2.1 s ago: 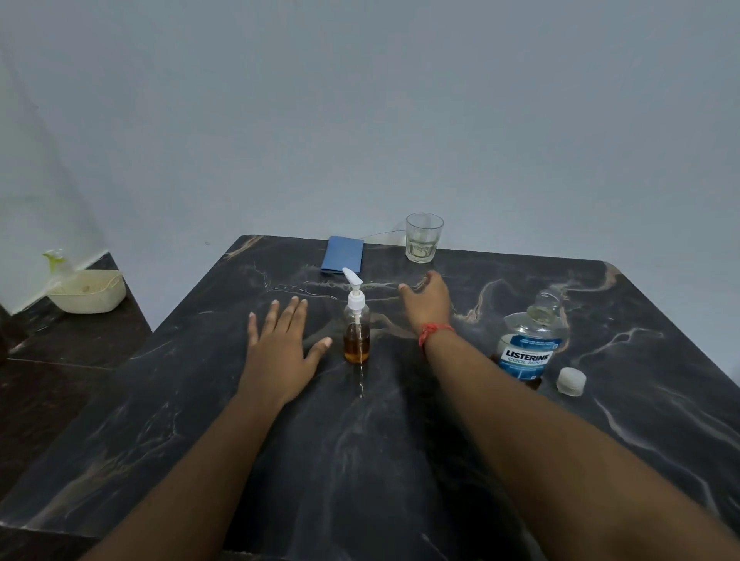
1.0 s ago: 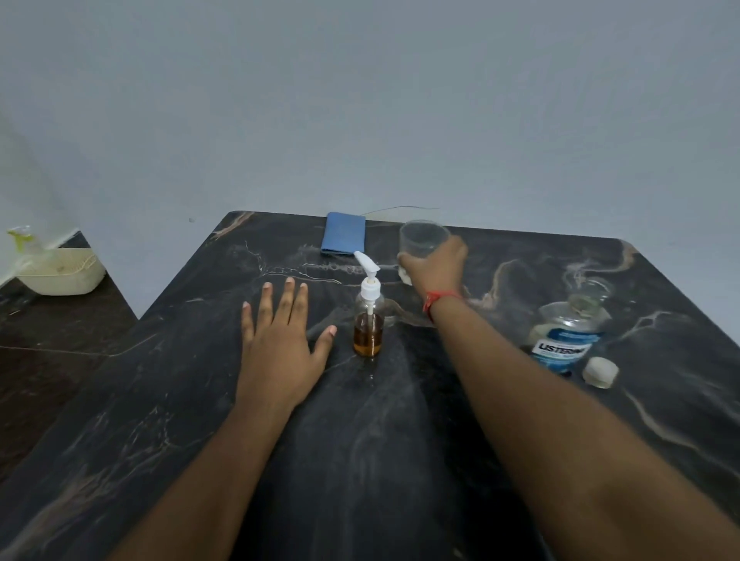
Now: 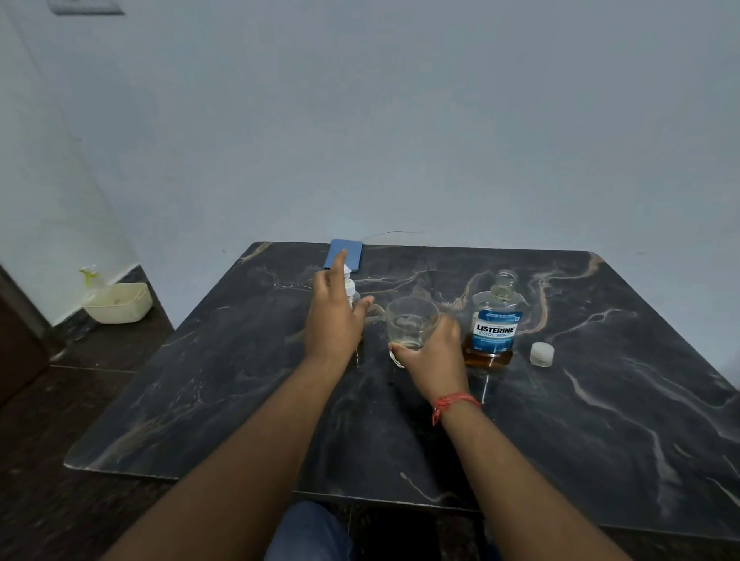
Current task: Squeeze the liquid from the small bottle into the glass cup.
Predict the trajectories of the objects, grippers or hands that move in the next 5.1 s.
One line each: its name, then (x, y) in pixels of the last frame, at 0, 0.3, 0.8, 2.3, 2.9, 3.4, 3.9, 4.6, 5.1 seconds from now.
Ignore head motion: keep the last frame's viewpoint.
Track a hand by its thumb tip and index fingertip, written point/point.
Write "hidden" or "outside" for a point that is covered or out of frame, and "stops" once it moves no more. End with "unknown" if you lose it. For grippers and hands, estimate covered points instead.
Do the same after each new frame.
small clear pump bottle: (350, 298) (350, 314) (348, 316) (355, 334) (359, 335) (360, 331) (374, 334) (359, 333) (344, 330)
left hand: (370, 298)/(344, 251) (350, 297)/(352, 262) (353, 302)/(359, 269) (379, 334)/(393, 300) (380, 336)/(400, 301) (382, 329)/(400, 293) (387, 336)/(407, 303) (385, 327)/(392, 283) (357, 326)/(350, 304)
right hand: (390, 343)/(429, 319) (392, 345)/(428, 320) (393, 348)/(425, 318) (385, 348)/(424, 304) (384, 342)/(424, 300) (387, 351)/(425, 308) (387, 344)/(429, 310) (384, 344)/(427, 306) (384, 346)/(421, 311)

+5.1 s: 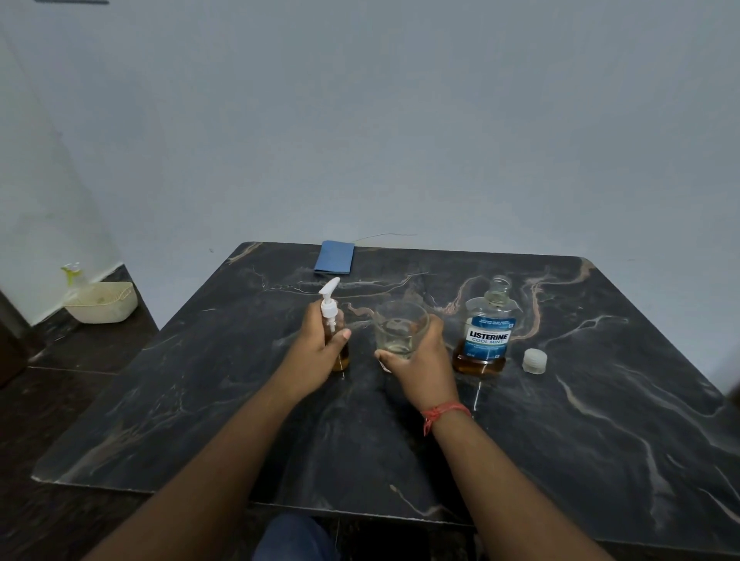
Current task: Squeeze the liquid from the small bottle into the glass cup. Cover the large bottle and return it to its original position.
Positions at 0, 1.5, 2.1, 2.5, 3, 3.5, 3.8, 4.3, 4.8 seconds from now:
small clear pump bottle: (334, 335) (361, 270) (370, 237) stops
clear glass cup: (400, 332) (408, 268) (404, 238) stops
large Listerine bottle: (488, 331) (488, 331) (488, 331) (488, 331) (488, 331) (488, 331) (488, 331) (489, 330) (469, 333)
white bottle cap: (534, 361) (534, 361) (534, 361) (534, 361) (534, 361) (534, 361) (534, 361) (532, 358) (529, 330)
left hand: (347, 331)/(340, 308) (365, 274)/(363, 258) (371, 243)/(365, 233) (370, 240)/(365, 230) (365, 240)/(350, 224) (366, 329)/(356, 306) (412, 352)/(401, 326) (490, 353)/(461, 306) (461, 351)/(456, 317)
right hand: (375, 352)/(413, 316) (392, 280)/(419, 270) (394, 252)/(418, 243) (392, 248)/(417, 240) (384, 258)/(413, 243) (371, 347)/(385, 319) (442, 380)/(448, 361) (537, 361)/(526, 346) (528, 333)/(527, 316)

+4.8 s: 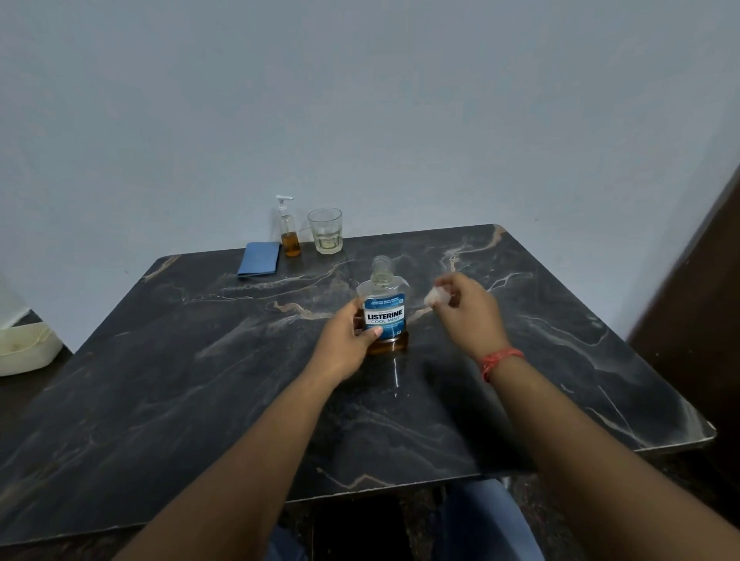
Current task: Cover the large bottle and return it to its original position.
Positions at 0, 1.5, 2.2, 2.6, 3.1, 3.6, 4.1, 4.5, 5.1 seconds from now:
large Listerine bottle: (384, 310) (352, 319) (354, 319) (385, 304) (392, 303) (394, 279) (378, 229) (370, 214) (368, 213)
white bottle cap: (437, 297) (343, 275) (351, 273) (384, 261) (390, 259) (392, 240) (375, 197) (366, 183) (364, 181)
left hand: (378, 328)/(371, 297) (346, 338)/(341, 307) (347, 338)/(342, 307) (379, 323)/(373, 293) (363, 316)/(343, 284) (340, 321)/(318, 294) (338, 278)/(319, 259) (332, 269)/(313, 251) (331, 268)/(311, 250)
right hand: (434, 300)/(432, 284) (348, 270)/(342, 259) (348, 295)/(359, 268) (396, 307)/(395, 284) (381, 331)/(425, 297) (368, 301)/(407, 284) (359, 246)/(392, 235) (353, 229)/(382, 219) (350, 236)/(384, 226)

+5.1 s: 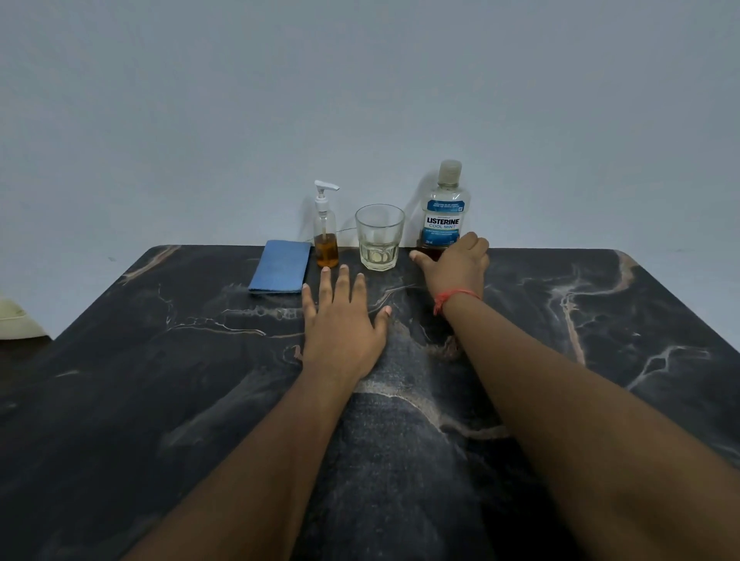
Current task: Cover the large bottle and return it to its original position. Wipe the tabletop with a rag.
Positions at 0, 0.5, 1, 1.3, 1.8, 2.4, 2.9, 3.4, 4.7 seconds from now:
folded blue rag: (281, 267) (281, 267) (281, 267) (283, 268) (291, 361) (301, 492) (248, 556) (295, 559) outside
left hand: (385, 302)/(357, 268) (356, 323)/(329, 286) (292, 293)/(270, 267) (279, 280)/(279, 268) (278, 385)/(288, 365) (220, 548)/(203, 467) (178, 542)/(164, 460) (170, 559)/(156, 467) outside/(326, 516)
right hand: (414, 251)/(463, 240) (383, 331)/(416, 297) (362, 326)/(393, 289) (362, 325)/(389, 290) (339, 369)/(363, 327) (251, 551)/(292, 445) outside/(217, 532) outside/(247, 539) outside

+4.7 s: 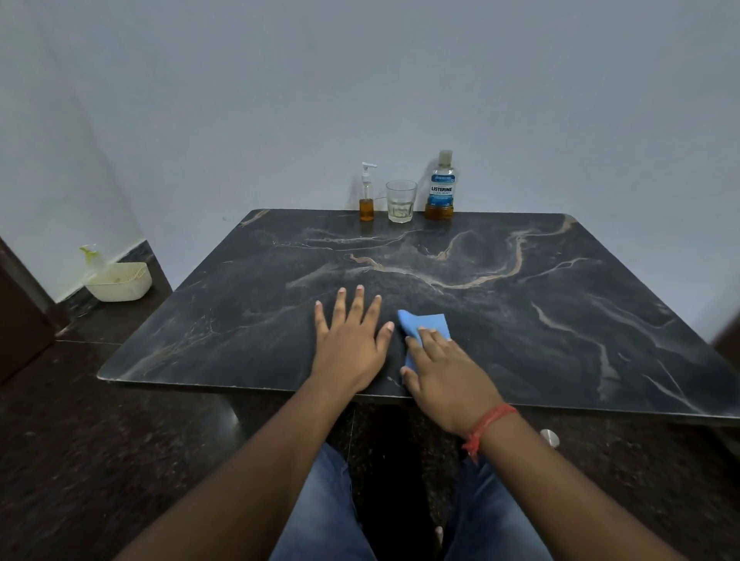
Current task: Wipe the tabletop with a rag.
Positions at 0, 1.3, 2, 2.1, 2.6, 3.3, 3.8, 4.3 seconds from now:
folded blue rag: (425, 337) (466, 337) (445, 299) (421, 312) (492, 338) (534, 354) (584, 345) (624, 338)
left hand: (388, 321)/(374, 291) (401, 322)/(387, 293) (399, 321)/(386, 291) (400, 322)/(386, 291) (409, 325)/(397, 294) (481, 331)/(464, 296) stops
right hand: (404, 366)/(411, 333) (447, 354)/(456, 323) (426, 317)/(434, 297) (409, 339)/(410, 312) (467, 363)/(475, 331) (522, 381)/(518, 348) (555, 364)/(563, 337) (598, 352)/(607, 331)

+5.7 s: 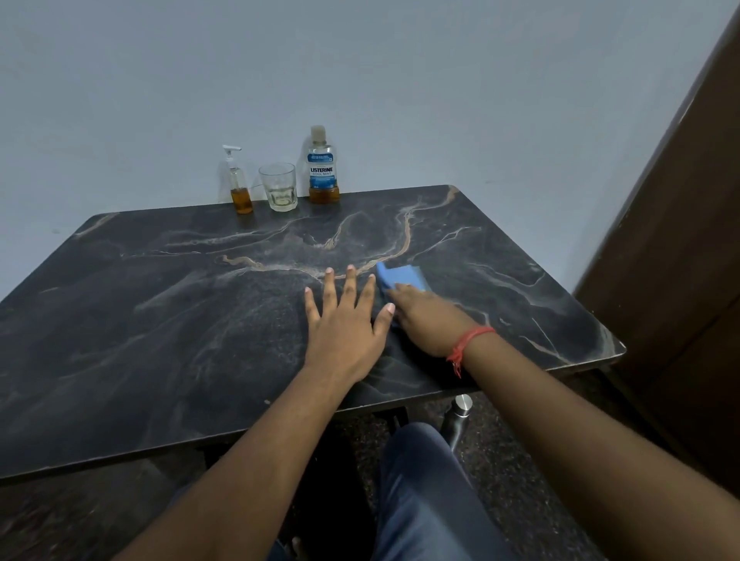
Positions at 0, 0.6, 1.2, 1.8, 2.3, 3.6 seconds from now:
folded blue rag: (404, 287) (356, 281) (379, 272) (407, 280) (414, 278) (419, 272)
left hand: (389, 304)/(370, 272) (307, 284)/(288, 254) (312, 286)/(293, 256) (325, 285)/(308, 257) (332, 285)/(314, 255) (347, 285)/(332, 255)
right hand: (398, 313)/(392, 294) (341, 309)/(343, 289) (383, 290)/(367, 265) (418, 269)/(414, 254) (431, 273)/(430, 258) (411, 279)/(396, 251)

